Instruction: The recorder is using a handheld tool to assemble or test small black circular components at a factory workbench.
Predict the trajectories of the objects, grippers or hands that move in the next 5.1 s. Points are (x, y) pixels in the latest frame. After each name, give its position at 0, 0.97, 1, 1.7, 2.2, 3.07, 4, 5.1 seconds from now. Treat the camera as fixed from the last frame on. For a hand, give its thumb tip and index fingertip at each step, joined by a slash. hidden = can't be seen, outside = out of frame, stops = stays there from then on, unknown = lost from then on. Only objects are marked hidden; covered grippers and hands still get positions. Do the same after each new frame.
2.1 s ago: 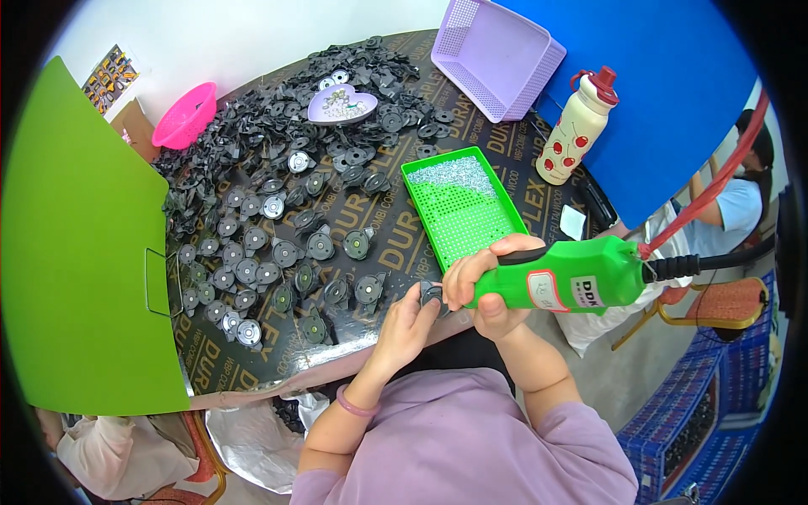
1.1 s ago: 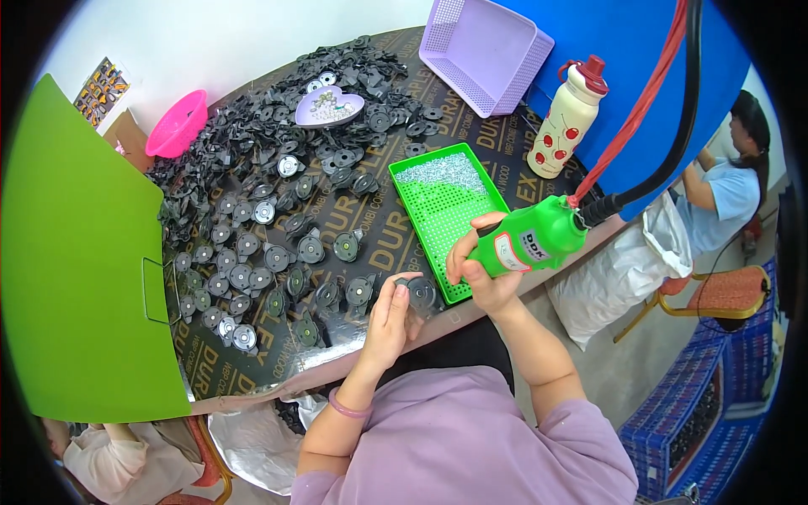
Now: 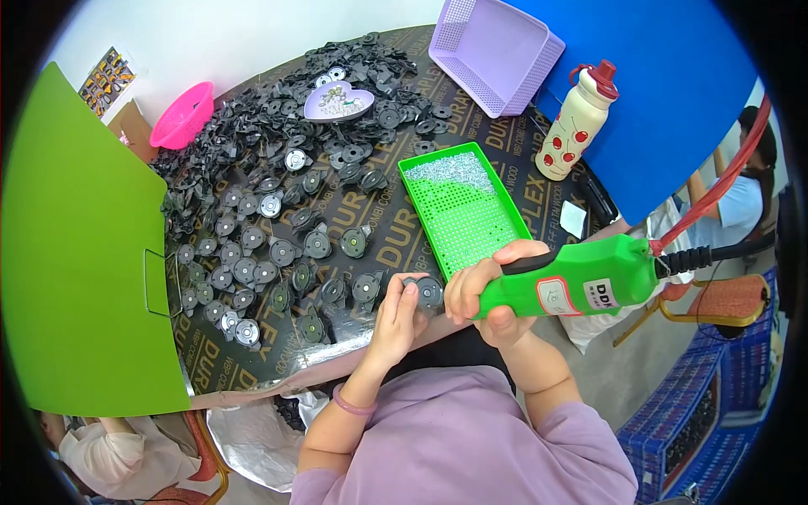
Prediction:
green electric screwdriver: (562, 283) (623, 311) (624, 309) (625, 317) (581, 247) (580, 244) hidden (600, 283)
black round plastic component: (427, 294) (326, 424) (310, 427) hidden hidden hidden hidden hidden
black round plastic component: (247, 331) (247, 331) (247, 331) (237, 336) (263, 344) (421, 300) (423, 300) (430, 298)
left hand: (408, 284)/(423, 280) (321, 422)/(325, 414) (309, 425)/(310, 418) (250, 330)/(232, 333) (261, 347)/(248, 343) (416, 296)/(425, 290) (422, 297)/(422, 292) (428, 297)/(426, 291)
right hand: (505, 320)/(502, 252) (611, 341)/(608, 264) (612, 340)/(608, 263) (611, 346)/(614, 269) (534, 260)/(545, 216) (531, 258)/(542, 212) unknown

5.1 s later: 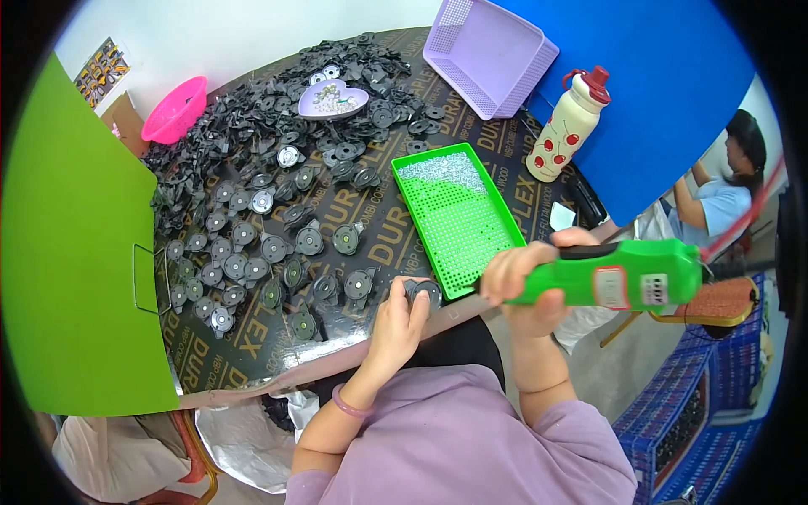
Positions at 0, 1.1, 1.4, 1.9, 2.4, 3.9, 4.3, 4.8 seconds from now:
green electric screwdriver: (596, 278) (594, 257) (593, 252) (556, 287) (547, 278) (581, 249) (581, 308) (538, 327)

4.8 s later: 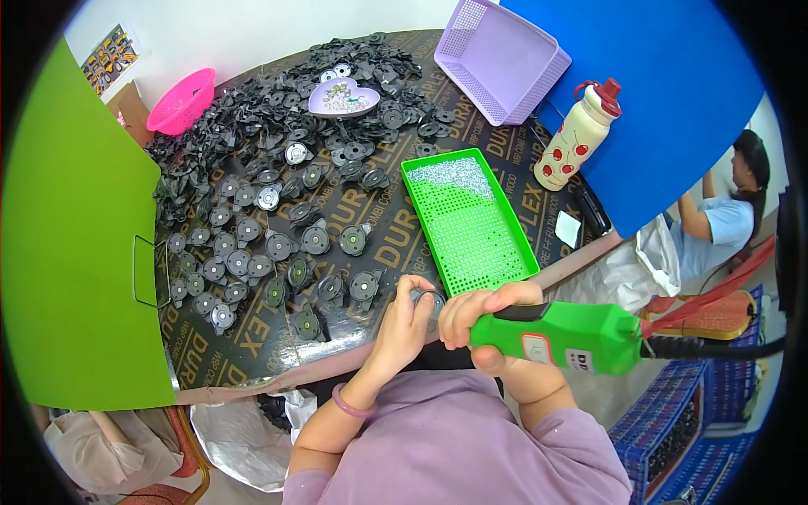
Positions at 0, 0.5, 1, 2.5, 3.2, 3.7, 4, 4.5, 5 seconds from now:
green electric screwdriver: (545, 336) (631, 347) (633, 328) (589, 258) (611, 283) (567, 291) (553, 304) (613, 268) (593, 266)
black round plastic component: (428, 308) (415, 364) hidden hidden hidden hidden hidden hidden hidden
black round plastic component: (308, 323) (308, 323) (308, 323) (425, 307) (429, 303) stops
left hand: (428, 296)/(425, 288) (418, 360)/(413, 348) (262, 382)/(251, 364) (427, 296)/(424, 293) (427, 304)/(424, 289) (425, 300)/(424, 286) (423, 301)/(420, 286) (435, 304)/(437, 295) (432, 307)/(427, 287)
right hand: (483, 365)/(493, 301) (609, 383)/(617, 306) (612, 352)/(621, 280) (552, 270)/(559, 231) (590, 298)/(591, 237) (522, 319)/(526, 253) (499, 328)/(505, 269) (586, 281)/(591, 232) (555, 274)/(566, 234)

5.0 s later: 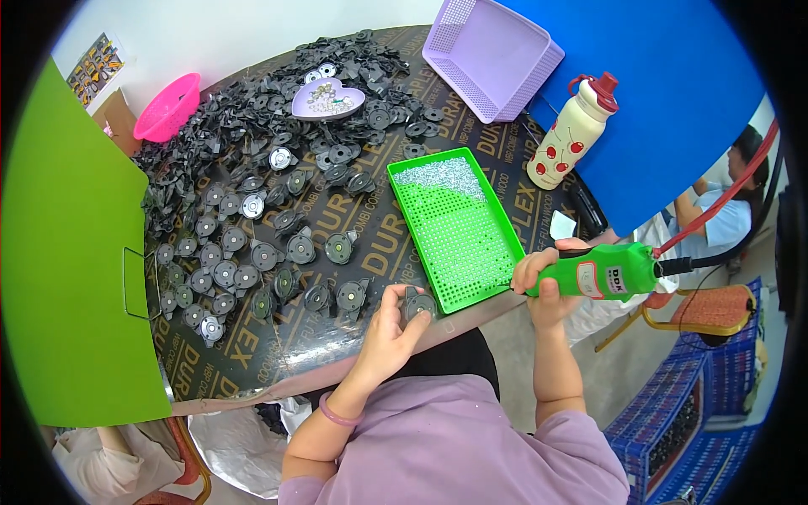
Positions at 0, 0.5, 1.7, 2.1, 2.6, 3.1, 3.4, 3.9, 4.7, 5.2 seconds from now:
green electric screwdriver: (588, 273) (582, 274) (559, 307) (556, 309) (566, 311) (577, 273) (570, 270) (607, 280) (537, 326) (507, 361)
black round plastic component: (418, 307) (420, 307) (420, 304) (419, 303) (420, 297) (404, 313) stops
left hand: (422, 314)/(416, 293) (422, 311)/(424, 297) (418, 307)/(413, 288) (419, 307)/(420, 296) (420, 299)/(417, 290) (413, 306)/(411, 291) (388, 285)/(408, 290) stops
right hand: (548, 282)/(560, 238) (535, 286)/(551, 240) (508, 333)/(515, 258) (502, 333)/(511, 260) (505, 342)/(516, 265) (536, 280)/(550, 237) (526, 278)/(541, 237) (568, 294)/(575, 237) (484, 361)/(487, 284) (448, 382)/(460, 320)

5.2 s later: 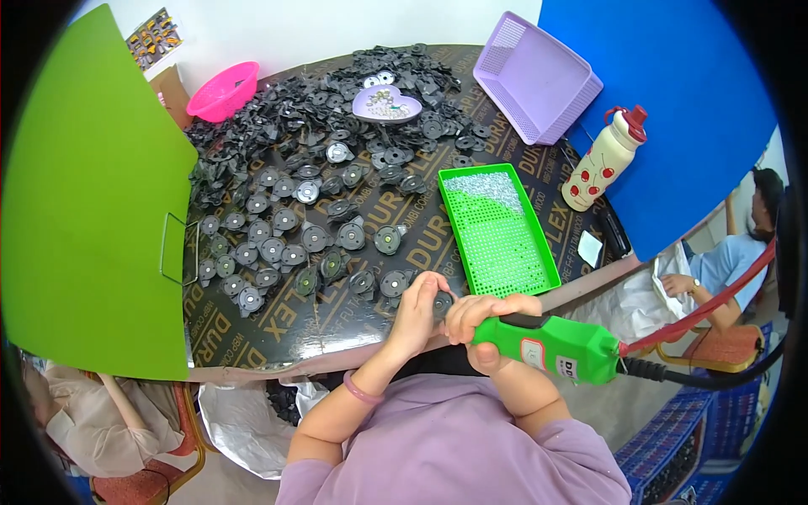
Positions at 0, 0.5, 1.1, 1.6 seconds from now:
green electric screwdriver: (538, 343) (638, 332) (634, 334) (630, 287)
black round plastic component: (250, 299) (250, 299) (250, 299) (270, 339)
left hand: (426, 276)/(443, 290) (297, 420)/(291, 405) (252, 298)/(240, 288) (262, 335)/(250, 326)
right hand: (484, 359)/(500, 304) (628, 356)/(630, 289) (617, 357)/(622, 291) (602, 296)/(610, 246)

